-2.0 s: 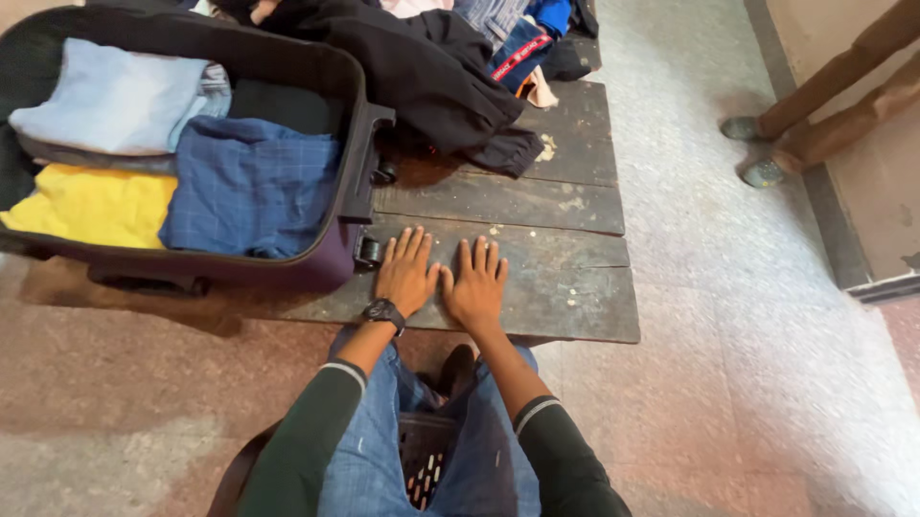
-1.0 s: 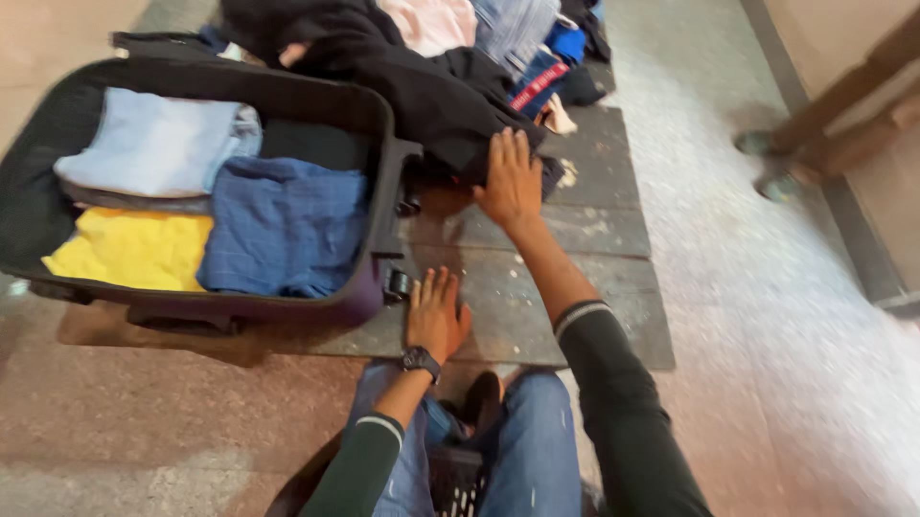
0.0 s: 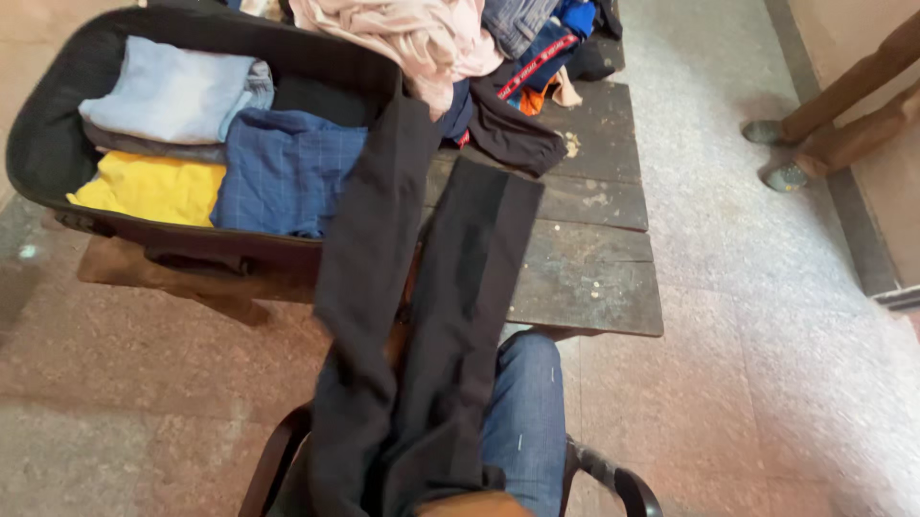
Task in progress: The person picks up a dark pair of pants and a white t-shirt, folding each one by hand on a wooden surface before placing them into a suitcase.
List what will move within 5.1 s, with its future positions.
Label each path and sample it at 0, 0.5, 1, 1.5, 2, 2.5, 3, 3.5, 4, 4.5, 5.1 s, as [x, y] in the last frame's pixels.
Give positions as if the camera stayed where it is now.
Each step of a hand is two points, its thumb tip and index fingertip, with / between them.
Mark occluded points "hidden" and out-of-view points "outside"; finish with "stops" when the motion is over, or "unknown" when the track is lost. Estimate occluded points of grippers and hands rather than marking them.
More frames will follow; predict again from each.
black pants: [424, 366] [494, 318] [570, 209] [532, 236] [518, 239] [536, 201] [515, 227] [521, 223] [522, 224] [532, 226] [523, 226]
left hand: [419, 363]/[401, 335] [452, 281]/[438, 252] [442, 261]/[428, 237] [419, 248]/[418, 234] [439, 270]/[419, 267] [402, 245]/[401, 242] [407, 255]/[397, 241] [404, 254]/[401, 268] [405, 250]/[403, 270] [414, 255]/[410, 274] [411, 260]/[414, 261]
right hand: [468, 467]/[456, 424] [565, 268]/[565, 251] [510, 252]/[504, 237] [475, 320]/[476, 317] [547, 230]/[545, 230] [662, 132]/[675, 124] [557, 250]/[583, 232] [558, 252]/[585, 235] [559, 254]/[586, 237] stops

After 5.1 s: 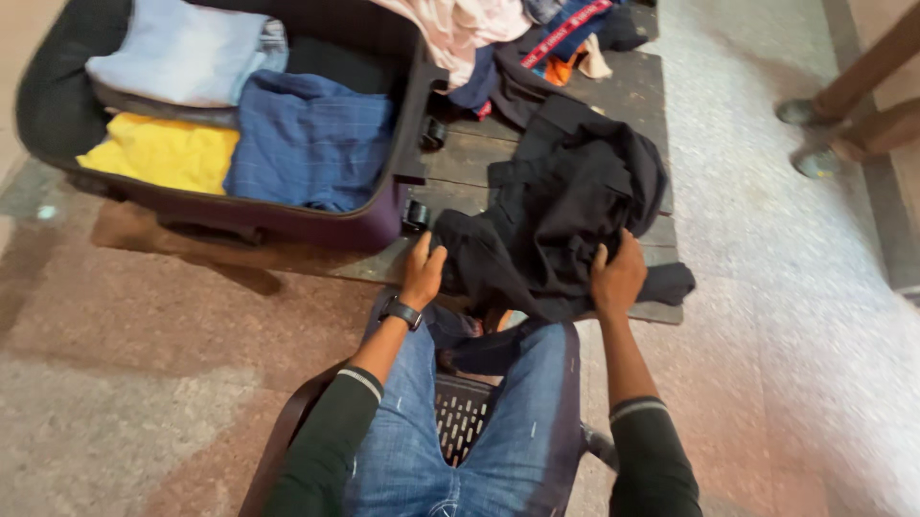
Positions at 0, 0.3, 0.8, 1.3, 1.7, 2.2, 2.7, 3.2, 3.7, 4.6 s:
black pants: [558, 213] [563, 209] [561, 215] [576, 195] [560, 232] [567, 232] [558, 229] stops
left hand: [438, 245]/[441, 245] [446, 245]/[433, 218] [442, 241]/[437, 222] [444, 243]/[442, 225] [458, 247]/[456, 234] [478, 242]/[452, 227] [470, 236]/[453, 243] [469, 239]/[453, 246] [467, 235]/[458, 234] [460, 234]/[447, 232]
right hand: [602, 246]/[626, 230] [603, 246]/[627, 230] [676, 152]/[697, 153] [752, 132]/[739, 112] [615, 232]/[629, 241] [615, 231]/[626, 237] [610, 230]/[622, 235] [609, 230]/[621, 238] [609, 230]/[621, 238] [645, 206]/[695, 204]

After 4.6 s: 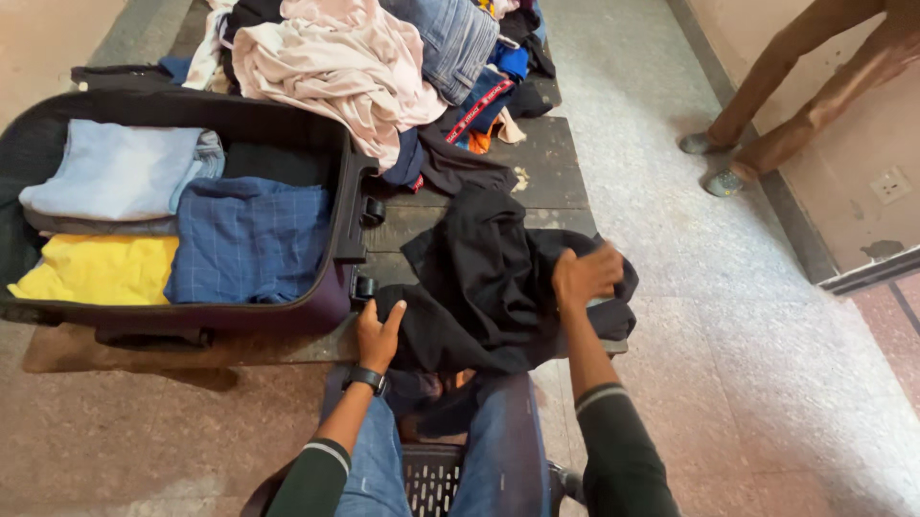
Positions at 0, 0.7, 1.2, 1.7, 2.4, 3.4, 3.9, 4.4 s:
black pants: [496, 284] [519, 190] [506, 268] [469, 296] [502, 282] [501, 269] [500, 263] [503, 271]
left hand: [402, 305]/[391, 304] [431, 214]/[411, 200] [459, 271]/[428, 243] [385, 316]/[367, 309] [401, 251]/[401, 254] [397, 288]/[389, 257] [402, 236]/[404, 238] [420, 290]/[442, 248]
right hand: [569, 251]/[611, 243] [620, 137]/[631, 120] [492, 341]/[493, 321] [556, 281]/[560, 281] [568, 203]/[566, 197] [565, 304]/[565, 269] [590, 229]/[594, 218] [566, 319]/[576, 288]

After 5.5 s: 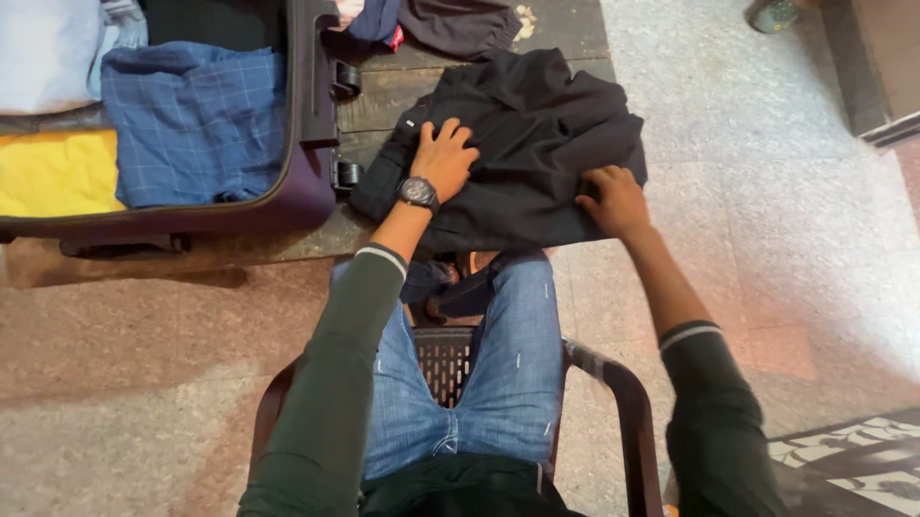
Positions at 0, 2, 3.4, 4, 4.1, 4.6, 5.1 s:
black pants: [515, 151] [465, 111] [506, 146] [472, 136] [471, 137] [456, 138] [472, 141]
left hand: [468, 171]/[473, 157] outside [410, 240]/[412, 237] [430, 198]/[415, 163] [428, 199]/[408, 156] [428, 190]/[387, 148] [422, 198]/[391, 166]
right hand: [581, 197]/[587, 175] [693, 236]/[694, 231] [736, 187]/[733, 175] [572, 81]/[573, 62] [489, 58]/[494, 53] [466, 100]/[474, 97] [471, 214]/[478, 205]

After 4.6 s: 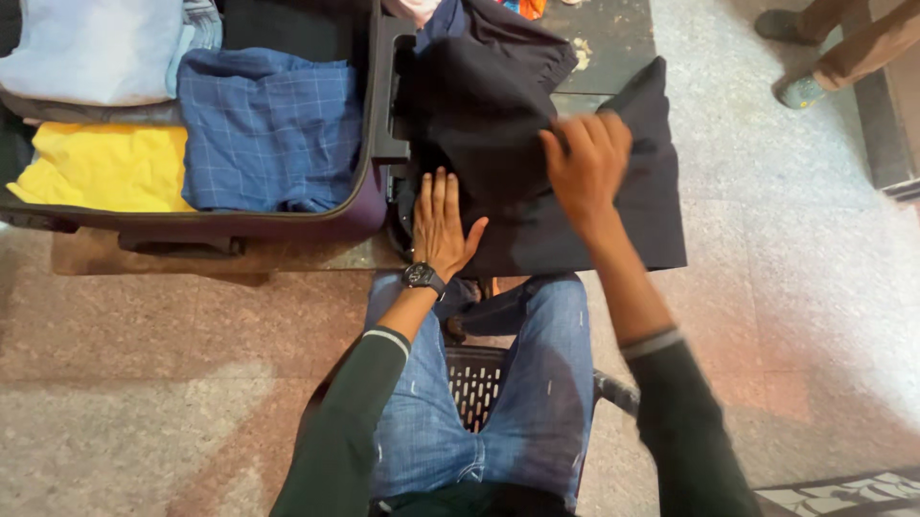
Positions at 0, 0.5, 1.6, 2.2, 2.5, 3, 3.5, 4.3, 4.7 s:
black pants: [525, 175] [536, 177] [553, 185] [543, 190] [544, 189] [555, 184] [574, 187] [561, 181] [565, 167]
left hand: [485, 220]/[452, 176] [477, 227]/[449, 192] [482, 221]/[450, 185] [474, 223]/[451, 185] [445, 177]/[449, 171] [465, 147]/[471, 139] [475, 106]/[477, 93] [464, 99]/[450, 102] [462, 96]/[448, 100]
right hand: [543, 141]/[554, 140] [526, 249]/[534, 240] [796, 200]/[794, 192] [687, 270]/[687, 290] [699, 220]/[697, 214] [727, 202]/[727, 204] [790, 174]/[791, 170] [728, 228]/[725, 225] [794, 131]/[784, 120]

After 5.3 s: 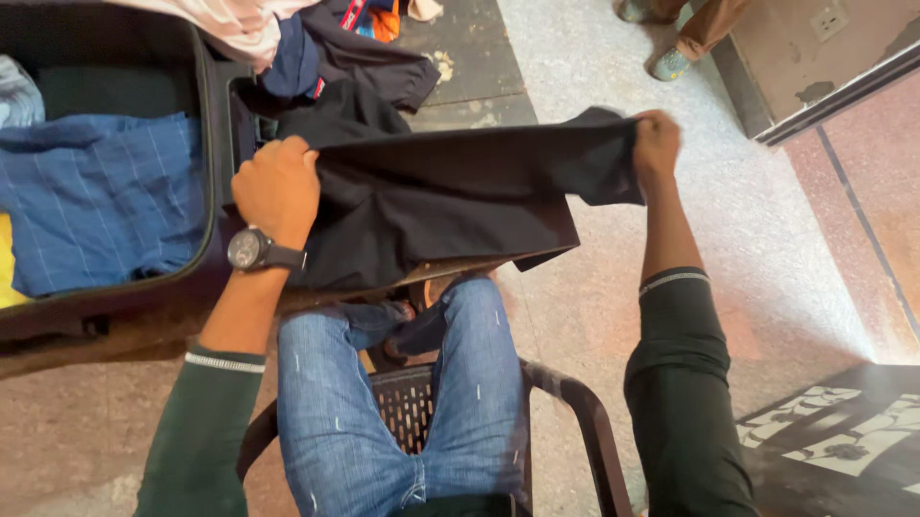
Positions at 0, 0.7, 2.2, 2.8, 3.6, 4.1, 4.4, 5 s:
black pants: [438, 190] [445, 198] [450, 202] [426, 212] [399, 227] [406, 221] [416, 213] [411, 212]
left hand: [313, 153]/[297, 158] [313, 151]/[297, 153] [340, 214]/[342, 206] [340, 285]/[338, 274] [363, 305]/[335, 259] [367, 299]/[337, 265] stops
right hand: [654, 123]/[647, 121] [673, 158]/[660, 149] [710, 99]/[711, 86] [597, 223]/[609, 209] [439, 215]/[439, 193] [450, 212]/[454, 200] [434, 134]/[432, 126] [480, 174]/[492, 167]

